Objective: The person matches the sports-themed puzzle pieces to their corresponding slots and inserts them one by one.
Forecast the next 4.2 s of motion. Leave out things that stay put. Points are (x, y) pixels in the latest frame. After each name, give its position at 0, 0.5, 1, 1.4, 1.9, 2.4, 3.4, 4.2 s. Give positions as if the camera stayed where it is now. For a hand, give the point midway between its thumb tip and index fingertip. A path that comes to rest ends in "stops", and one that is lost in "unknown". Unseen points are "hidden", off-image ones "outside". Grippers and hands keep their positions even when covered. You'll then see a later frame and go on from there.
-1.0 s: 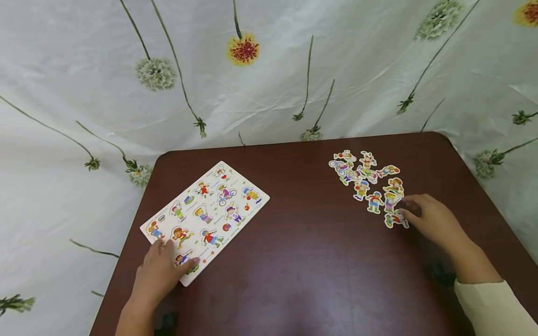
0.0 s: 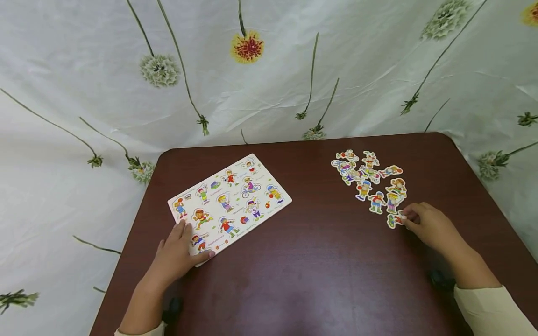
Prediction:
white sports puzzle board: (230, 207) (257, 198) (283, 192) (293, 190) stops
skateboarding child puzzle piece: (398, 220) (397, 220) (400, 221) (391, 214) (342, 207) (288, 209) (252, 213) (252, 213)
left hand: (192, 238) (214, 221) (234, 208) (244, 206) (238, 210) unknown
right hand: (390, 218) (389, 218) (390, 214) (379, 207) (330, 202) (276, 203) (239, 209) (240, 209)

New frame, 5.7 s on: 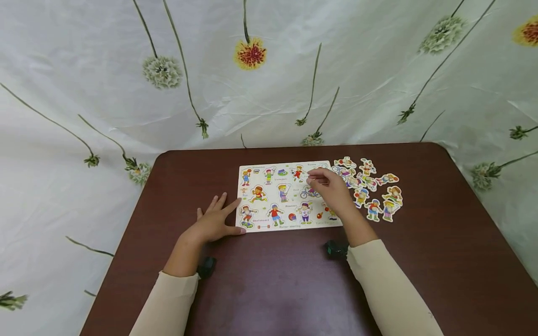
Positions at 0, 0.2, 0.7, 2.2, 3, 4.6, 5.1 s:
bowling child puzzle piece with blue cap and yellow shirt: (361, 198) (361, 198) (361, 198) (356, 199) (332, 206) stops
right hand: (297, 176) (318, 174) (348, 180) (343, 198) (321, 205) (320, 206) (350, 185)

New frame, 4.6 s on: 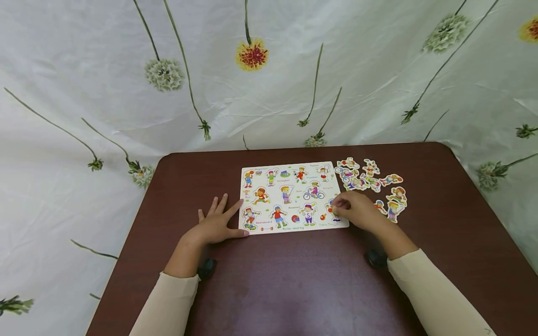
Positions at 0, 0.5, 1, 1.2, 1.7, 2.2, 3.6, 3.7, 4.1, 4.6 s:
running child puzzle piece in yellow and orange: (397, 195) (397, 195) (397, 195) (397, 195) (397, 195) (397, 195) (310, 191) (298, 192) (263, 194) (261, 195)
right hand: (323, 207) (354, 186) (382, 187) (384, 190) (387, 194) (387, 194) (299, 190) (288, 191) (258, 192) (251, 195)

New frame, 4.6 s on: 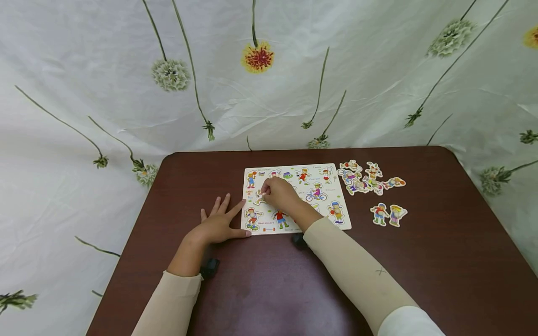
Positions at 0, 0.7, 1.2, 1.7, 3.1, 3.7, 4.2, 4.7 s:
roller-skating child puzzle piece in red and blue: (380, 214) (380, 214) (380, 214) (380, 214) (380, 214) (379, 213) (359, 208) (320, 208)
right hand: (253, 196) (252, 197) (261, 188) (293, 181) (368, 212) (367, 212) (347, 208) (307, 208)

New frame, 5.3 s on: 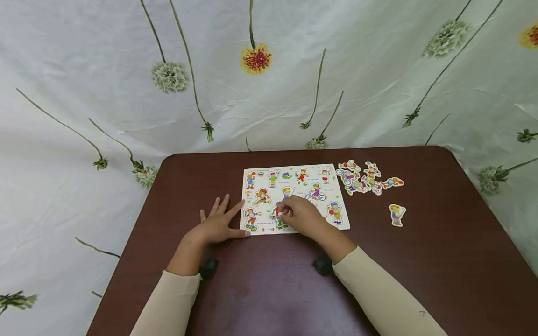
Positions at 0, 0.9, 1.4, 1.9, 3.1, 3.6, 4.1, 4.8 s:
blond golfer puzzle piece in purple: (396, 215) (396, 215) (396, 215) (396, 215) (395, 216) (396, 216) (381, 207) (331, 197)
right hand: (270, 215) (269, 219) (277, 207) (317, 191) (383, 216) (382, 216) (367, 207) (318, 197)

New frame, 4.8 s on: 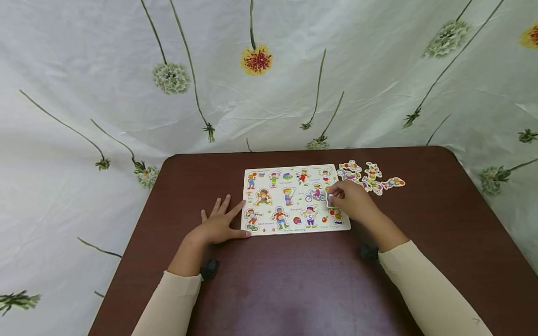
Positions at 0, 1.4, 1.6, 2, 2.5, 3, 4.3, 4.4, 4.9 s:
blond golfer puzzle piece in purple: (332, 197) (289, 196) stops
baseball player puzzle piece in white and purple: (355, 186) (355, 186) (355, 186) (355, 186) (355, 186) hidden (355, 187) (355, 186) (342, 192)
right hand: (319, 197) (277, 197) (277, 197) (277, 196) (296, 177) (329, 171) (346, 186) (345, 185) (329, 191)

